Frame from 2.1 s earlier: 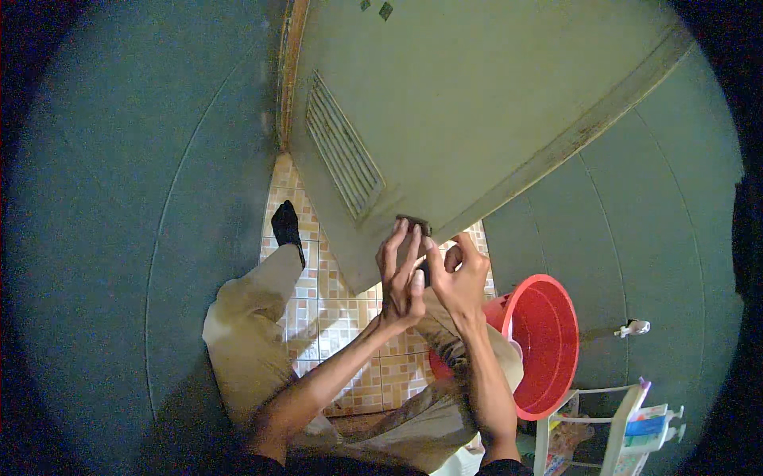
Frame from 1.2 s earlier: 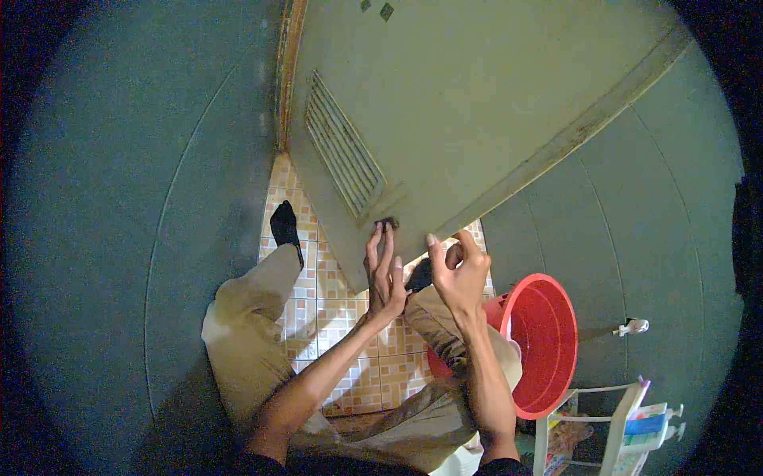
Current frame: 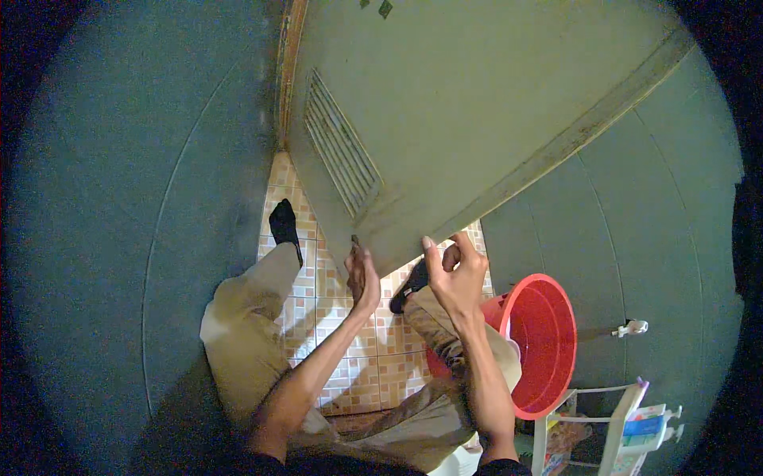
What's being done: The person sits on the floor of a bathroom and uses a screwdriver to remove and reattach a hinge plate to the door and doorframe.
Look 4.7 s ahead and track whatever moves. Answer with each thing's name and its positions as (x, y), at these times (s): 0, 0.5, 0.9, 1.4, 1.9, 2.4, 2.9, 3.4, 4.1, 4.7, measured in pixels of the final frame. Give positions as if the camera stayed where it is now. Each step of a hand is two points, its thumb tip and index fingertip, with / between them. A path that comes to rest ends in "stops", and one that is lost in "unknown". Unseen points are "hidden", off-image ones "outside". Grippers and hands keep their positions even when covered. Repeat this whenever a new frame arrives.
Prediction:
small dark scouring pad: (355, 240) (391, 223) (370, 228) (368, 225) (389, 220) (363, 230) (394, 223) (389, 219) (376, 224) (360, 229)
left hand: (366, 252)/(357, 241) (402, 264)/(392, 228) (387, 253)/(371, 234) (383, 251)/(366, 229) (409, 261)/(390, 224) (383, 259)/(366, 231) (410, 263)/(392, 227) (407, 259)/(387, 225) (397, 259)/(377, 229) (375, 254)/(362, 232)

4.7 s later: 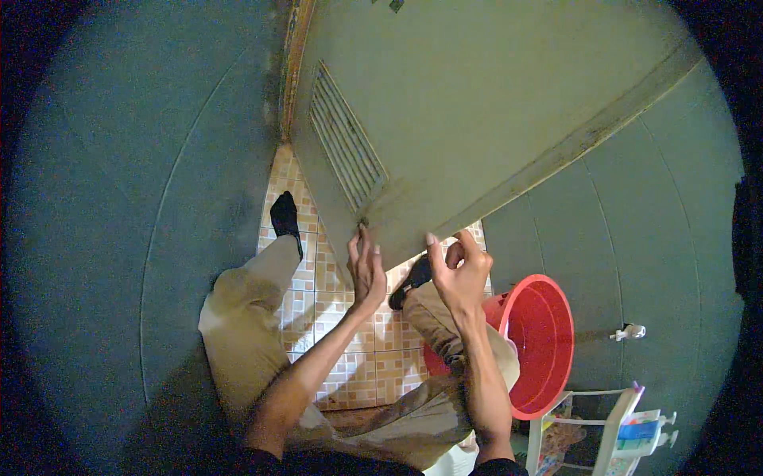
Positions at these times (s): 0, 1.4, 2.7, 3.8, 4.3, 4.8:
small dark scouring pad: (362, 223) (401, 221) (395, 211) (413, 210) (358, 234) (407, 212)
left hand: (377, 249)/(365, 226) (412, 263)/(399, 226) (408, 251)/(390, 215) (426, 261)/(411, 214) (371, 247)/(362, 235) (419, 259)/(405, 216)

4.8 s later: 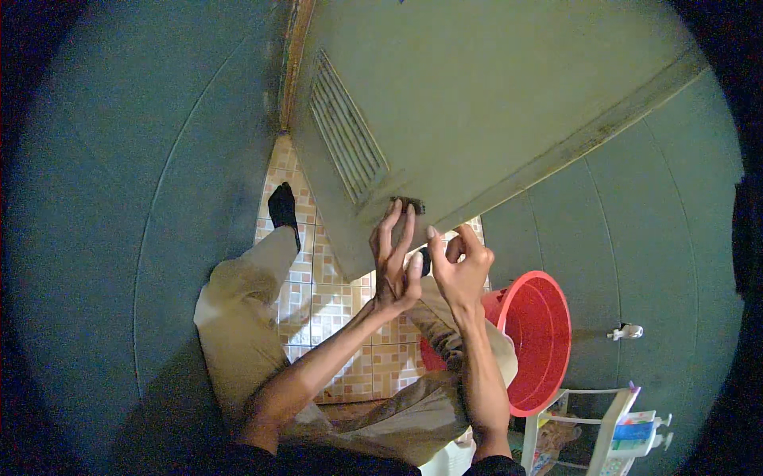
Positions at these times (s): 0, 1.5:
left hand: (420, 253)/(406, 209) (406, 246)/(390, 206)

